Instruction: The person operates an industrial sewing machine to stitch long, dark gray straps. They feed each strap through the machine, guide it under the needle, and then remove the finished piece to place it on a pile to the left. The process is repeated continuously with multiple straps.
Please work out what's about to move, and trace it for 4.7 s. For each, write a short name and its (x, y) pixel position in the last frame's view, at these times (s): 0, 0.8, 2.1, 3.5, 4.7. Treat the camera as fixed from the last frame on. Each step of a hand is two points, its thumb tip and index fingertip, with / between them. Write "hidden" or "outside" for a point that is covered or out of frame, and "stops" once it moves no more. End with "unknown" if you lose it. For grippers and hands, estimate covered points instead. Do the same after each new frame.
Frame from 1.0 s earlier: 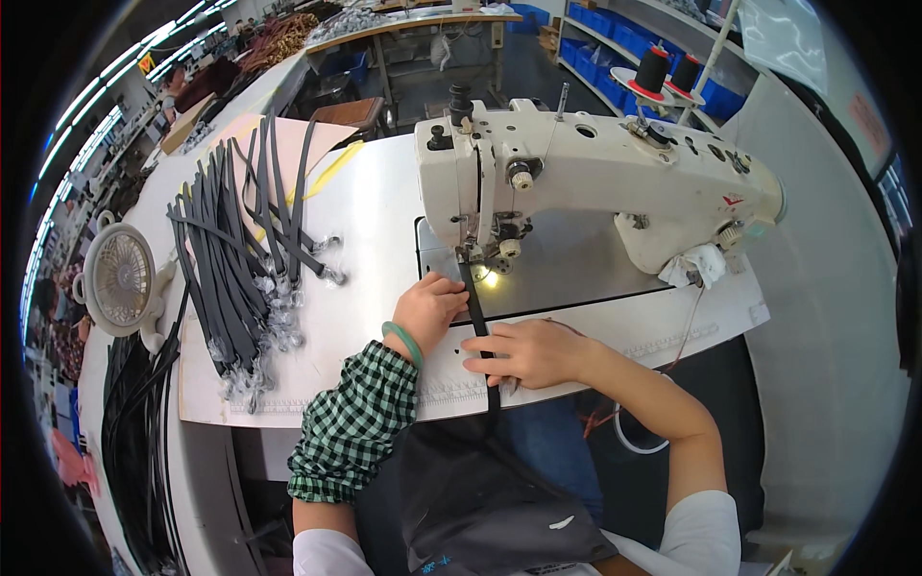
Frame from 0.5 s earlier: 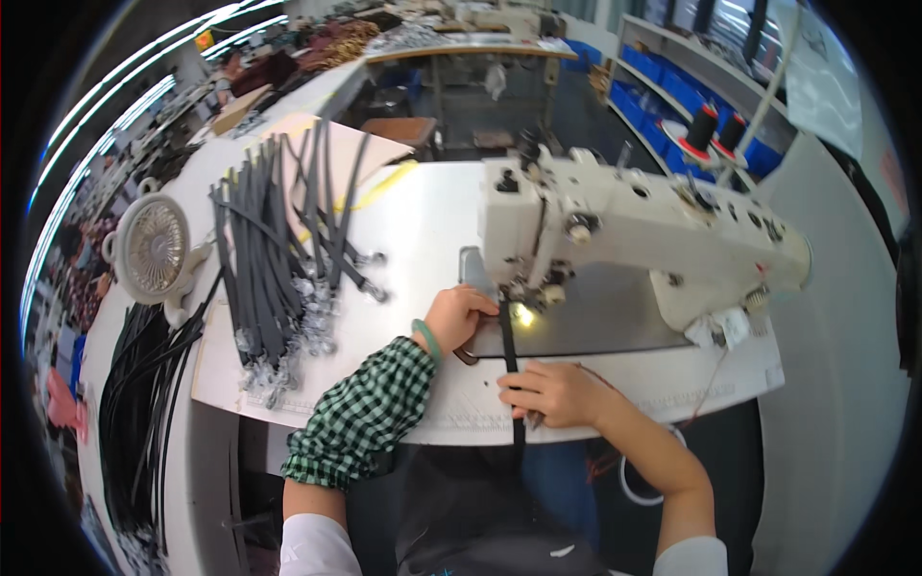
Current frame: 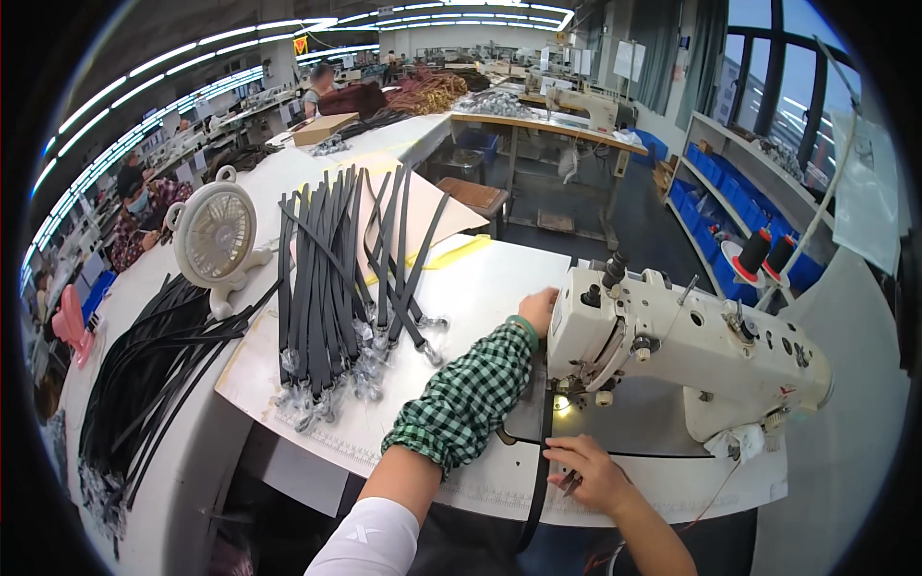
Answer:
dark gray strap with metal clasp: (545, 439) (540, 478) (549, 451) (546, 441) (551, 419)
dark gray strap with metal clasp: hidden (531, 328) (264, 247) hidden hidden
left hand: (556, 317)/(558, 295) (510, 400)/(516, 380) (124, 314)/(135, 298) (541, 422)/(549, 406) (542, 426)/(551, 405)
right hand: (550, 479)/(551, 455) (548, 402)/(550, 388) (551, 463)/(546, 456) (541, 472)/(543, 464) (543, 470)/(545, 463)

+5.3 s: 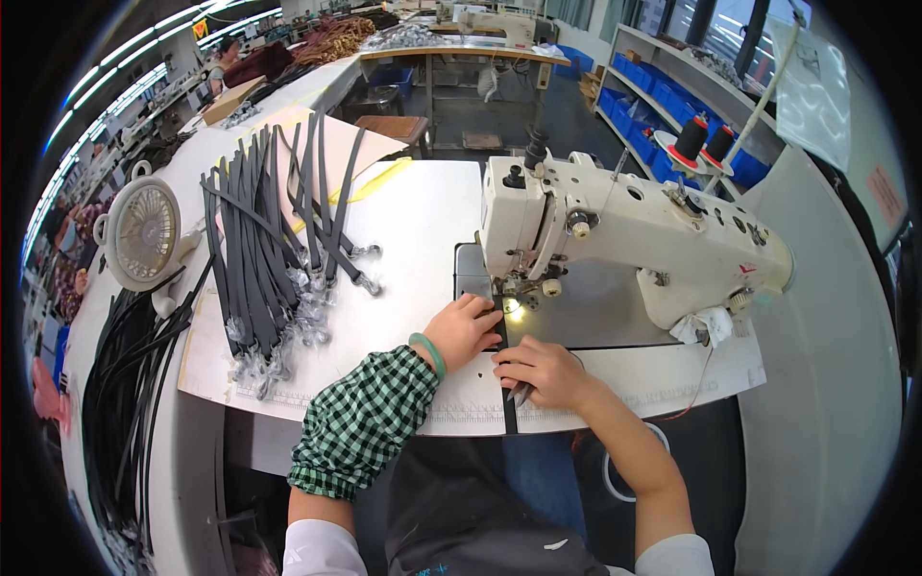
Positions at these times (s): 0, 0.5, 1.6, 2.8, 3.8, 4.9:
dark gray strap with metal clasp: (501, 324) (499, 321) (455, 245) (459, 313) (438, 357) (417, 356)
metal thread snips: (521, 393) (519, 394) (468, 458) (471, 330) (449, 392) (419, 462)
left hand: (493, 339)/(499, 313) (494, 342)/(499, 313) (474, 310)/(452, 281) (455, 323)/(464, 337) (420, 420)/(419, 412) (396, 463)/(392, 462)
right hand: (509, 380)/(506, 375) (509, 380)/(506, 375) (478, 434)/(452, 428) (475, 321)/(479, 327) (428, 408)/(437, 396) (433, 467)/(426, 446)

